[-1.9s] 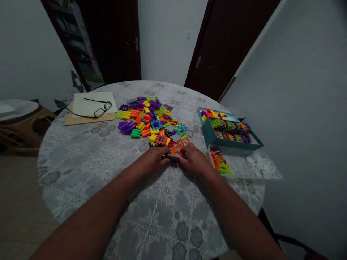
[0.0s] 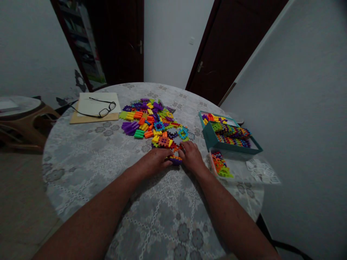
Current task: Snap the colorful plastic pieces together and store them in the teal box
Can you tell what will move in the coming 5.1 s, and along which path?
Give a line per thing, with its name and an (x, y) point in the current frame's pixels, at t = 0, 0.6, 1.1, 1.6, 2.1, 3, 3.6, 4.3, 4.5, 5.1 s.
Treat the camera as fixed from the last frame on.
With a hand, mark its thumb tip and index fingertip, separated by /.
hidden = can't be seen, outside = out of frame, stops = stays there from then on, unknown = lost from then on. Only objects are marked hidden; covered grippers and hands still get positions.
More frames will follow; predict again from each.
orange plastic piece: hidden hidden hidden hidden (182, 149) (183, 148) (225, 153) (217, 158) stops
left hand: (171, 164)/(174, 161) (173, 162)/(175, 161) (170, 162)/(177, 158) (171, 164)/(175, 160) (171, 164)/(172, 162) (172, 161)/(175, 158) (172, 161)/(174, 155) (170, 160)/(173, 156) (170, 161)/(174, 156) (161, 147)/(163, 142)
right hand: (181, 150)/(178, 145) (190, 153)/(188, 153) (181, 155)/(176, 157) (181, 154)/(176, 155) (181, 156)/(180, 156) (185, 147)/(183, 148) (227, 148)/(225, 151) (179, 162)/(175, 152) (175, 162)/(172, 155) (177, 161)/(178, 158)

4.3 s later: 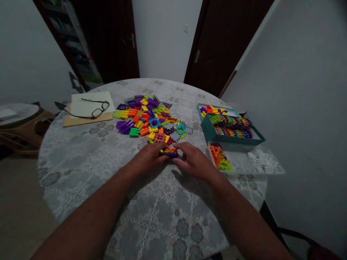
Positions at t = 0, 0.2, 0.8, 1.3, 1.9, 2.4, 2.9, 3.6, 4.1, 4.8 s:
purple and orange gear stack: (170, 152) (170, 153) (175, 153) (174, 149) (173, 152) (173, 153) (172, 154) (172, 154) (172, 154) (183, 148)
reddish square gear piece: (160, 138) (160, 138) (157, 137) (162, 141) (172, 149) hidden hidden hidden hidden hidden
left hand: (167, 157)/(170, 152) (166, 158)/(171, 153) (157, 144)/(160, 139) (161, 145)/(163, 144) (166, 155)/(171, 152) (167, 154)/(172, 152) (169, 161)/(174, 152) (170, 160)/(175, 152) (170, 161)/(175, 150) (170, 159)/(174, 146)
right hand: (175, 159)/(171, 149) (172, 159)/(168, 151) (175, 157)/(175, 155) (175, 153)/(172, 145) (177, 156)/(172, 149) (177, 157)/(171, 145) (175, 161)/(171, 151) (174, 162)/(169, 151) (173, 161)/(170, 153) (182, 150)/(182, 144)

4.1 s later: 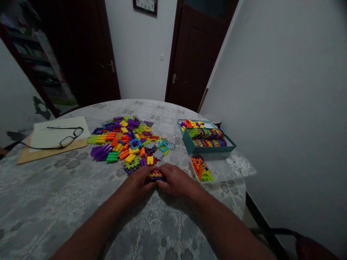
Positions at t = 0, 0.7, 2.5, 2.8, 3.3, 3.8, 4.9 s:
purple and orange gear stack: (156, 175) (166, 167) (193, 132) (193, 132) (192, 132) hidden hidden
left hand: (154, 183)/(158, 170) (154, 181)/(157, 166) (153, 182)/(158, 173) (153, 182)/(158, 173) (153, 182)/(158, 174) (154, 181)/(158, 174) (140, 170)/(143, 163)
right hand: (158, 183)/(154, 174) (165, 169)/(164, 163) (193, 135)/(195, 128) (194, 136)/(195, 131) (192, 137)/(191, 136) unknown

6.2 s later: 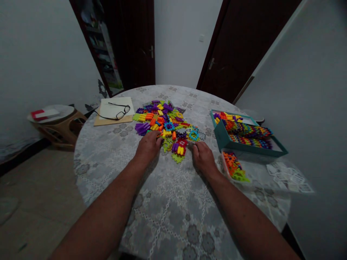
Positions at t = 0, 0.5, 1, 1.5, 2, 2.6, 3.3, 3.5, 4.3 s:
yellow double-tube piece: (181, 150) (181, 150) (181, 150) (188, 149) (184, 150) (181, 149) (181, 149) (181, 149) (186, 153)
purple double-tube piece: (176, 147) (176, 147) (176, 147) (182, 144) (179, 145) (175, 147) stops
left hand: (160, 140)/(162, 136) (166, 144)/(167, 137) (178, 159)/(179, 156) (181, 161)/(179, 159) (177, 160)/(179, 159) (176, 160)/(181, 160) (175, 162)/(181, 161) (174, 163)/(179, 163) (173, 164)/(177, 164)
right hand: (194, 146)/(191, 145) (191, 149)/(188, 148) (186, 158)/(180, 151) (183, 159)/(182, 150) (190, 154)/(191, 158) (187, 165)/(183, 165) (187, 156)/(183, 156) (185, 153)/(181, 144) (187, 156)/(182, 153)

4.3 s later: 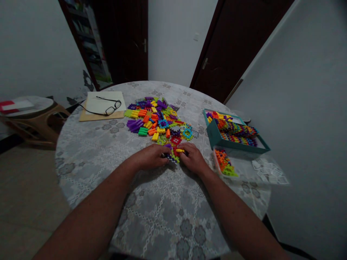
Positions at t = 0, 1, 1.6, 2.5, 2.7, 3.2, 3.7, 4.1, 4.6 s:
yellow double-tube piece: (180, 151) (186, 147) stops
lime green gear piece: (169, 147) (169, 147) (169, 147) (180, 152) (184, 149) (183, 150) hidden hidden hidden
left hand: (167, 162)/(171, 162) (168, 160)/(169, 161) (166, 163)/(173, 156) (165, 162)/(168, 160) (169, 159)/(172, 157) (172, 157)/(177, 155) (172, 157)/(175, 154) (172, 156)/(176, 153) (173, 158)/(179, 151)
right hand: (181, 154)/(176, 151) (178, 159)/(181, 158) (177, 163)/(177, 162) (178, 161)/(174, 148) (180, 158)/(175, 144) (185, 159)/(175, 154) (186, 157)/(180, 156) (184, 156)/(180, 158) (182, 161)/(175, 151)

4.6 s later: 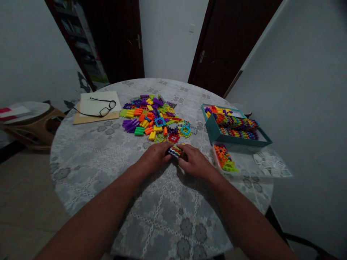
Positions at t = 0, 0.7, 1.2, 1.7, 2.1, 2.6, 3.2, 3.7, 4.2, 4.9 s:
grey, purple and green gear stack: (175, 152) (176, 150) (177, 151) (177, 153) (177, 153) (176, 152) (175, 154) (243, 121) (256, 132) (252, 132)
right hand: (180, 159)/(173, 149) (174, 156)/(173, 150) (174, 156)/(175, 151) (179, 158)/(175, 152) (180, 159)/(173, 153) (179, 157)/(173, 152) (176, 159)/(175, 154) (244, 122)/(246, 121) (254, 128)/(261, 128) (254, 131)/(263, 128)

